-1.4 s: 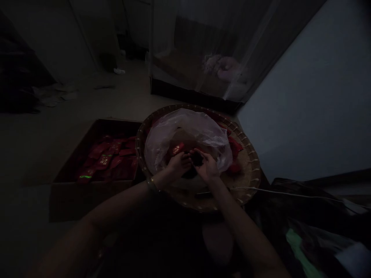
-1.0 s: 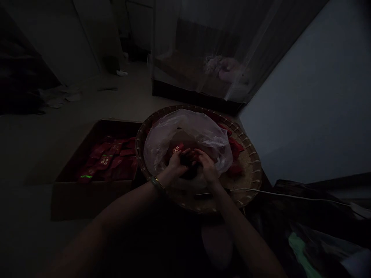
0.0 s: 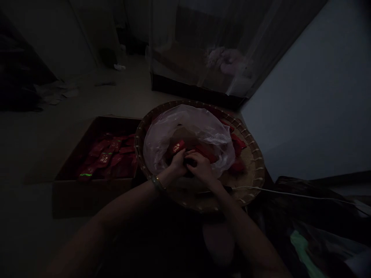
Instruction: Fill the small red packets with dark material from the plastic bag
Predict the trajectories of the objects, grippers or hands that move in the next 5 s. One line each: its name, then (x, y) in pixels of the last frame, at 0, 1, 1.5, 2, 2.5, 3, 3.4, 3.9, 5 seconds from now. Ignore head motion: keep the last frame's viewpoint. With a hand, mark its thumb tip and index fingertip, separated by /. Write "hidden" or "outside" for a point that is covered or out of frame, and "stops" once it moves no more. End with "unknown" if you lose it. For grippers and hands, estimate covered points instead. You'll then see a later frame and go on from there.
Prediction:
small red packet: (177, 147) (177, 147) (183, 144) (182, 146) (183, 150) (184, 156) (185, 155) (184, 154) (177, 149)
handful of dark dried leaves: (190, 161) (196, 162) (200, 162) (198, 163) (200, 163) (201, 163) (198, 160) (196, 157) hidden
right hand: (187, 165)/(185, 158) (205, 156)/(198, 151) (206, 156)/(199, 152) (201, 159)/(197, 154) (206, 156)/(199, 152) (207, 170)/(198, 155) (202, 167)/(192, 154) (201, 162)/(191, 151) (202, 167)/(194, 162)

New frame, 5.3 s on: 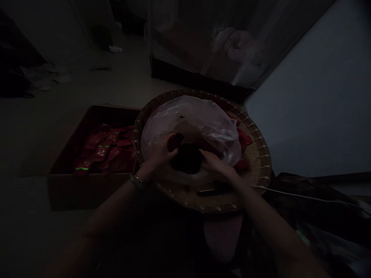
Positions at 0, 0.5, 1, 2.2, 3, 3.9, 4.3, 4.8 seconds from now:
right hand: (204, 164)/(196, 151) (196, 171)/(192, 153) (196, 170)/(192, 154) (194, 173)/(187, 156) (191, 160)/(187, 155) (191, 168)/(183, 157) (189, 166)/(183, 166) (179, 167)/(174, 166)

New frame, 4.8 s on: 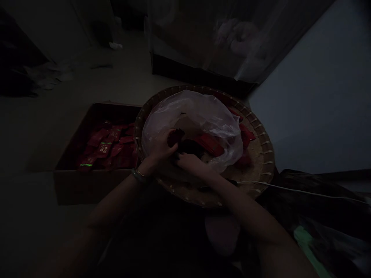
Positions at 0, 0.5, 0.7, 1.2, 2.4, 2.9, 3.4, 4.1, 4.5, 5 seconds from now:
small red packet: (176, 137) (175, 137) (175, 138) (176, 138) (177, 138) (179, 142) (180, 143) (180, 143) stops
left hand: (176, 143)/(176, 130) (176, 143)/(176, 129) (176, 143)/(176, 129) (177, 143)/(177, 130) (178, 144)/(178, 131) (180, 148)/(182, 133) (181, 149)/(183, 135) (181, 150)/(183, 136) stops
right hand: (180, 163)/(175, 162) (177, 163)/(176, 164) (177, 164)/(175, 165) (191, 161)/(188, 159) (195, 160)/(194, 157) (206, 151)/(202, 150) (202, 159)/(201, 148) (211, 147)/(202, 148) (204, 163)/(200, 148) (207, 161)/(200, 148)

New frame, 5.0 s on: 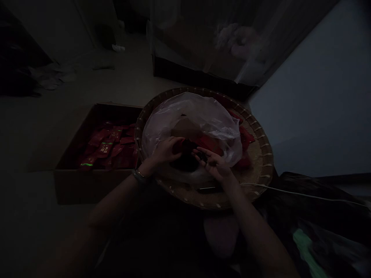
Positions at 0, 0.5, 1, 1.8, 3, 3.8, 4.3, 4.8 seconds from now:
left hand: (181, 153)/(185, 139) (182, 153)/(185, 140) (182, 154)/(185, 140) (182, 155)/(186, 141) (180, 150)/(183, 136) (178, 147)/(180, 133) stops
right hand: (206, 162)/(199, 149) (202, 161)/(198, 149) (201, 161)/(199, 149) (201, 158)/(199, 148) (202, 155)/(196, 148) (189, 172)/(186, 149) (190, 160)/(187, 151) (196, 158)/(193, 148)

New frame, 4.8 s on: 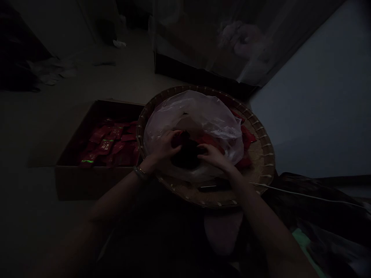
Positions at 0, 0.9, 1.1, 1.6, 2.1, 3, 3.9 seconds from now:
handful of dark dried leaves: hidden hidden hidden (197, 156) (198, 154) (202, 151) (199, 149)
right hand: (197, 157)/(195, 147) (188, 165)/(181, 161) (187, 166)/(181, 165) (191, 158)/(190, 155) (204, 150)/(198, 147) (211, 147)/(204, 143) (196, 151)/(198, 140)

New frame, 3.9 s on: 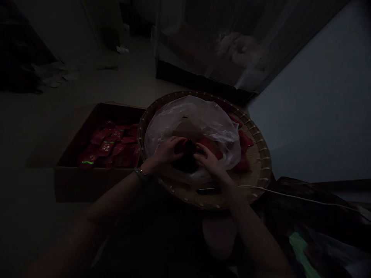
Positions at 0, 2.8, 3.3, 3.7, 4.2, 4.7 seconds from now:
small red packet: (183, 146) (174, 139) stops
handful of dark dried leaves: (198, 151) (205, 144) (190, 147) (187, 146) (191, 147) (191, 147)
right hand: (196, 154)/(197, 143) (212, 140)/(207, 136) (215, 143)/(207, 136) (195, 191)/(188, 189) (189, 191)/(185, 192) (192, 191)/(187, 192)

